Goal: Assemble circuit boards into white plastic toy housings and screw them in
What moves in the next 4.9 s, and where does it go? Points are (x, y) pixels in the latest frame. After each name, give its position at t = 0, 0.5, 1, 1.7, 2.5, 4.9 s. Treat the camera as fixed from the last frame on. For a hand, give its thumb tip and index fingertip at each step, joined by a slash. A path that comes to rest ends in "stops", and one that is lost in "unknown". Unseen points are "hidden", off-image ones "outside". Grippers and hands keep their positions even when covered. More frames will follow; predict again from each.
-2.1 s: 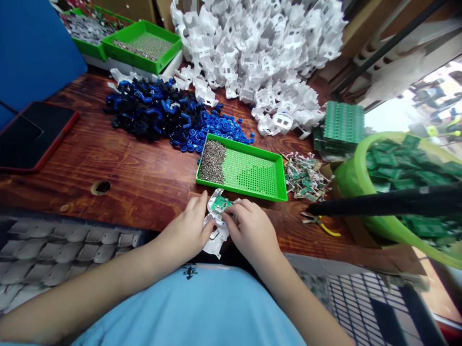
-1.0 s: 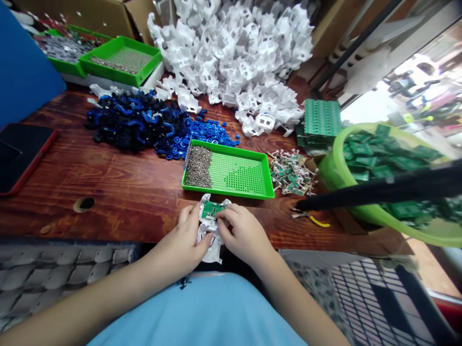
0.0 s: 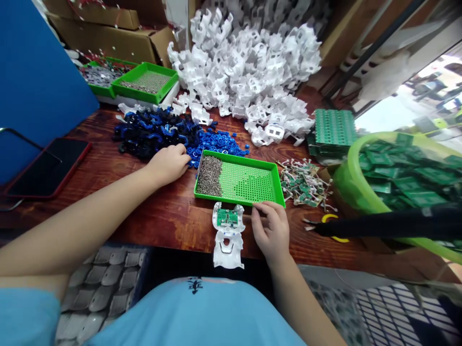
round blue button: hidden hidden (215, 207) (228, 209) (227, 240) (227, 238)
left hand: (188, 164)/(188, 163) (185, 161)/(184, 164) (213, 200)/(215, 203) (229, 210)/(224, 211) (150, 157)/(144, 151) (225, 238)/(231, 236)
right hand: (256, 212)/(255, 204) (255, 215)/(253, 207) (210, 215)/(212, 201) (236, 224)/(227, 211) (232, 240)/(228, 240) (292, 281)/(285, 266)

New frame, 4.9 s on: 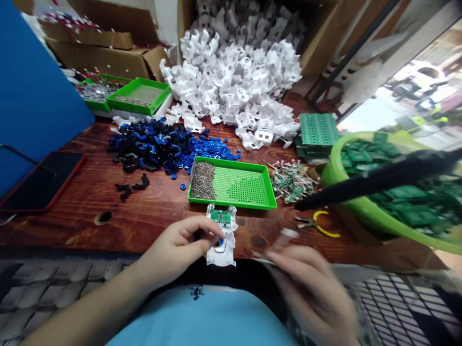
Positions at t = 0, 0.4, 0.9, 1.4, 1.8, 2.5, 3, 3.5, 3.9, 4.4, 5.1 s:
small wired green circuit board: (269, 258) (221, 242) (224, 250) (222, 248) (221, 250) (221, 240) (223, 225) (226, 227) (233, 226) (217, 244) (218, 246)
left hand: (217, 238)/(222, 236) (212, 255)/(222, 233) (213, 251)/(221, 253) (208, 253)/(225, 248) (203, 255)/(224, 250) (216, 242)/(207, 261) (221, 236)/(226, 241) (220, 250)/(226, 235) (222, 258)/(226, 247) (219, 249)/(225, 234) (213, 252)/(222, 233)
right hand: (280, 274)/(271, 260) (236, 249)/(227, 237) (237, 261)/(230, 257) (229, 253)/(227, 240) (229, 255)/(227, 249) (232, 243)/(231, 224) (228, 236)/(230, 230) (232, 235)/(232, 232) (245, 240)/(236, 223) (233, 251)/(218, 239) (233, 249)/(219, 237)

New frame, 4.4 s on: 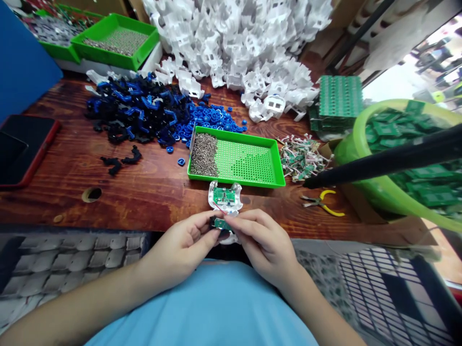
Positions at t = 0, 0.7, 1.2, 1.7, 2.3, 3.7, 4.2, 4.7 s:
small wired green circuit board: (222, 224) (223, 226) (225, 224) (220, 225) (218, 221) (216, 214) (214, 213) (219, 214)
left hand: (224, 229)/(231, 213) (218, 233)/(227, 212) (220, 233)/(228, 212) (218, 234)/(227, 213) (221, 223)/(232, 213) (218, 216)/(224, 207) (217, 215)/(222, 209) (218, 219)/(224, 206)
right hand: (240, 231)/(224, 219) (240, 229)/(225, 218) (241, 229)/(229, 218) (238, 231)/(219, 222) (234, 227)/(219, 216) (224, 233)/(226, 211) (223, 231)/(223, 211) (224, 233)/(227, 210)

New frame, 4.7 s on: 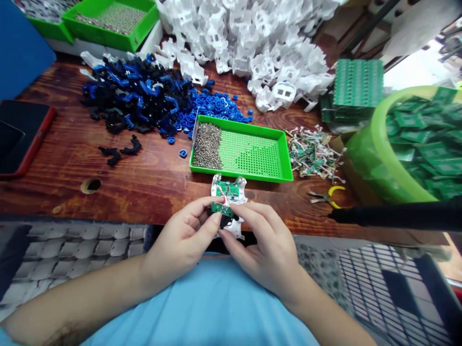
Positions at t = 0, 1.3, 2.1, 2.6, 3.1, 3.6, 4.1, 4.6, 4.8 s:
white plastic toy housing: (229, 202) (227, 205) (226, 203) (232, 209) (228, 211) (225, 210) (224, 214) (221, 214) (218, 212)
large green circuit board: (228, 189) (227, 190) (226, 189) (233, 190) (229, 196) (223, 194) (223, 197) (222, 196) (219, 193)
small wired green circuit board: (222, 210) (229, 217) (222, 213) (231, 224) (229, 228) (226, 228) (223, 230) (218, 229) (216, 226)
black plastic bracket: (225, 220) (230, 225) (227, 222) (231, 230) (229, 232) (225, 232) (221, 233) (216, 234) (213, 231)
left hand: (222, 214)/(229, 200) (227, 229)/(227, 210) (227, 216)/(223, 206) (224, 227)/(227, 207) (220, 232)/(224, 212) (230, 235)/(233, 213) (232, 233)/(239, 218) (228, 231)/(235, 215) (230, 228)/(231, 212)
right hand: (228, 229)/(232, 205) (237, 234)/(231, 214) (230, 232)/(226, 212) (246, 229)/(242, 218) (242, 233)/(237, 227) (242, 230)/(242, 228) (238, 236)/(233, 231) (234, 236)/(230, 232) (231, 234)/(229, 233)

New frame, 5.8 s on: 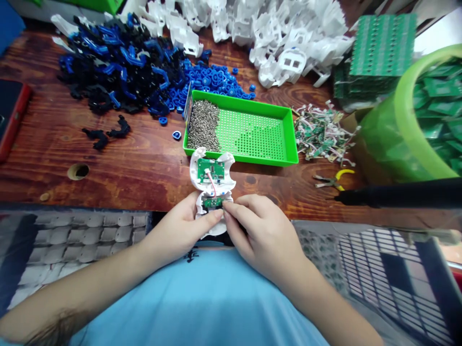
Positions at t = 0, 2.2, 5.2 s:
white plastic toy housing: (212, 190) (272, 206) (236, 197)
large green circuit board: (211, 170) (274, 182) (232, 176)
small wired green circuit board: (212, 203) (269, 212) (237, 202)
black plastic bracket: (212, 209) (276, 222) (238, 205)
black electric screwdriver: (401, 195) hidden (289, 117)
left hand: (227, 208)/(229, 192) (288, 221)/(283, 219) (253, 198)/(250, 194)
right hand: (230, 216)/(224, 206) outside unknown

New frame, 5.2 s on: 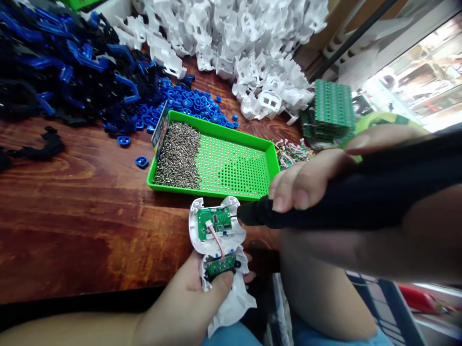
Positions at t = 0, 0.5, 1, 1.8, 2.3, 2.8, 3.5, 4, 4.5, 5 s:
black electric screwdriver: hidden (362, 171) (363, 156) (377, 114) hidden hidden hidden (343, 87) (367, 105) hidden
left hand: (245, 265)/(238, 247) (245, 269)/(237, 250) (243, 268)/(241, 252) (246, 268)/(240, 254) (243, 269)/(245, 251) (240, 275)/(241, 249) (237, 272)/(239, 256) (239, 284)/(238, 257) (238, 283)/(239, 255) (240, 283)/(245, 254)

